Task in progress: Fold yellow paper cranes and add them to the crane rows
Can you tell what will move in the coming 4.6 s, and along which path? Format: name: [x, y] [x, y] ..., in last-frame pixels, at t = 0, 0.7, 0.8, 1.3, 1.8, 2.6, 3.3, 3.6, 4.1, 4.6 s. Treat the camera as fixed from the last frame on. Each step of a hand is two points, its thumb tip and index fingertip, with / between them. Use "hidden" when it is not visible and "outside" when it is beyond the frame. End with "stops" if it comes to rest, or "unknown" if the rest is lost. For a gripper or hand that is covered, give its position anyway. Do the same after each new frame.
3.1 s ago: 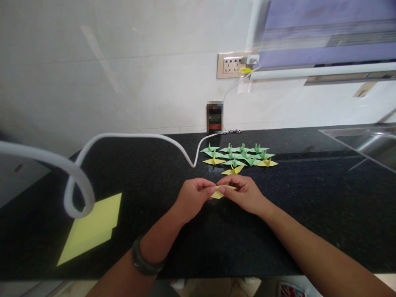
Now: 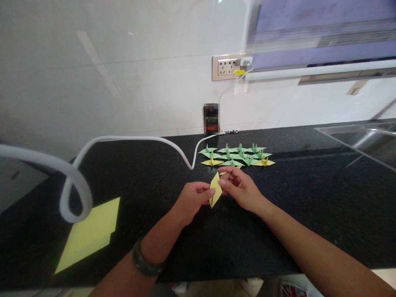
partly folded yellow paper crane: [215, 190] [210, 187] [209, 188] [217, 190] [216, 195] [217, 190] [216, 177] [212, 186] stops
left hand: [217, 190]/[221, 192] [216, 189]/[216, 184] [217, 190]/[216, 188] [217, 189]/[216, 188] [216, 192]/[216, 191] [214, 189]/[216, 189] [213, 184]/[208, 174] [211, 183]/[213, 183] [213, 185]/[213, 186] [212, 183]/[214, 188]
right hand: [222, 183]/[219, 173] [221, 189]/[219, 189] [221, 188]/[218, 188] [220, 187]/[218, 187] [224, 192]/[220, 193] [219, 189]/[217, 191] [224, 177]/[222, 179] [216, 188]/[216, 189] [219, 184]/[220, 192] [220, 183]/[217, 187]

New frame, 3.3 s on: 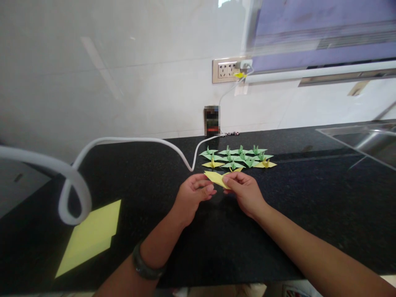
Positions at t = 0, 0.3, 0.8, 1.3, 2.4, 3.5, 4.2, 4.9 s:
partly folded yellow paper crane: [217, 179] [213, 188] [216, 187] [214, 186] [214, 184] [215, 184] [215, 184] [213, 182]
left hand: [214, 186]/[209, 176] [212, 185]/[214, 185] [214, 187]/[214, 188] [213, 185]/[215, 190] [212, 184]/[213, 189] [214, 189]/[211, 186] [213, 188]/[211, 187] [212, 191]/[214, 194]
right hand: [225, 179]/[223, 181] [217, 190]/[217, 191] [220, 187]/[221, 195] [221, 185]/[217, 189] [220, 187]/[217, 188] [220, 187]/[219, 189] [219, 188]/[219, 190] [218, 190]/[215, 191]

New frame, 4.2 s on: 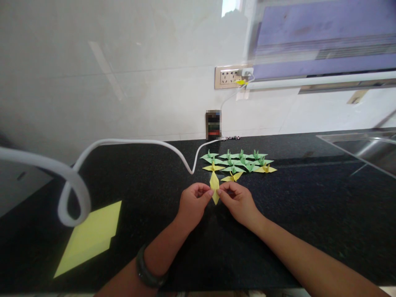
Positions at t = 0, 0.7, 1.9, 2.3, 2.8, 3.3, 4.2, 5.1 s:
right hand: [219, 192]/[218, 193] [218, 194]/[215, 195] [220, 196]/[215, 194] [220, 193]/[218, 192] [222, 192]/[219, 194] [219, 191]/[219, 190] [219, 193]/[214, 191] [220, 194]/[211, 186]

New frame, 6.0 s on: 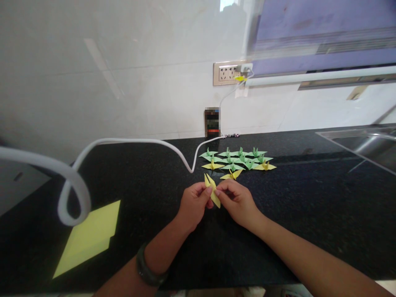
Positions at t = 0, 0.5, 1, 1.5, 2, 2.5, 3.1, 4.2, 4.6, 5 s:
partly folded yellow paper crane: [213, 191] [213, 192] [214, 194] [216, 198] [214, 199] [215, 201] [216, 198] [217, 203] [217, 200] [216, 194]
left hand: [212, 188]/[214, 195] [214, 189]/[215, 194] [214, 191]/[216, 197] [217, 195]/[219, 201] [218, 196]/[218, 200] [219, 197]/[219, 201] [220, 195]/[221, 200] [222, 202]/[224, 205] [221, 200]/[219, 205] [219, 196]/[220, 200]
right hand: [219, 192]/[217, 195] [217, 193]/[217, 193] [220, 190]/[217, 191] [219, 194]/[219, 193] [220, 193]/[219, 194] [218, 196]/[218, 194] [219, 191]/[222, 192] [220, 190]/[225, 192] [225, 183]/[223, 185] [221, 190]/[219, 191]

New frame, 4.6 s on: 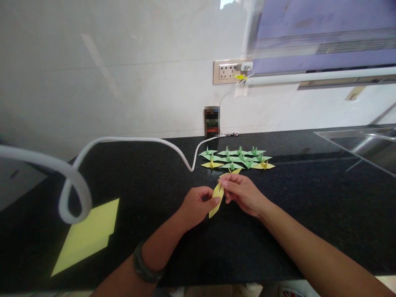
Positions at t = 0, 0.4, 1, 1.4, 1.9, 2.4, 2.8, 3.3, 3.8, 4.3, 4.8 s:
partly folded yellow paper crane: [217, 199] [216, 193] [217, 193] [215, 191] [217, 191] [215, 190] [214, 193] [215, 196] [217, 197] [215, 189] [215, 185]
left hand: [221, 199]/[218, 203] [218, 194]/[219, 198] [216, 191]/[219, 194] [214, 189]/[215, 192] [214, 190]/[216, 190] [213, 188]/[214, 190] [213, 189]/[214, 191] [213, 190]/[215, 192] [215, 192]/[216, 196] [213, 189]/[214, 188] [212, 191]/[215, 193]
right hand: [224, 182]/[222, 184] [220, 189]/[219, 189] [221, 185]/[219, 186] [218, 190]/[215, 189] [220, 187]/[217, 182] [218, 188]/[219, 190] [218, 190]/[219, 192] [221, 191]/[222, 197] [221, 188]/[222, 193] [220, 189]/[219, 195] [217, 193]/[217, 197]

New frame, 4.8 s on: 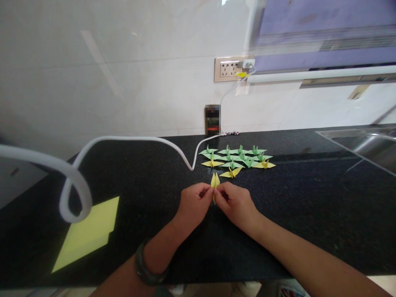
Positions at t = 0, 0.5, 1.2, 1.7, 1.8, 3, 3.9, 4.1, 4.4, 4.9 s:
partly folded yellow paper crane: [215, 184] [215, 181] [217, 181] [216, 183] [216, 183] [215, 190] stops
right hand: [217, 192]/[217, 196] [217, 194]/[214, 193] [220, 194]/[216, 188] [222, 196]/[219, 192] [221, 196]/[219, 192] [220, 185]/[219, 189] [222, 193]/[219, 191] [224, 189]/[220, 190] [223, 188]/[221, 192] [221, 189]/[219, 185]

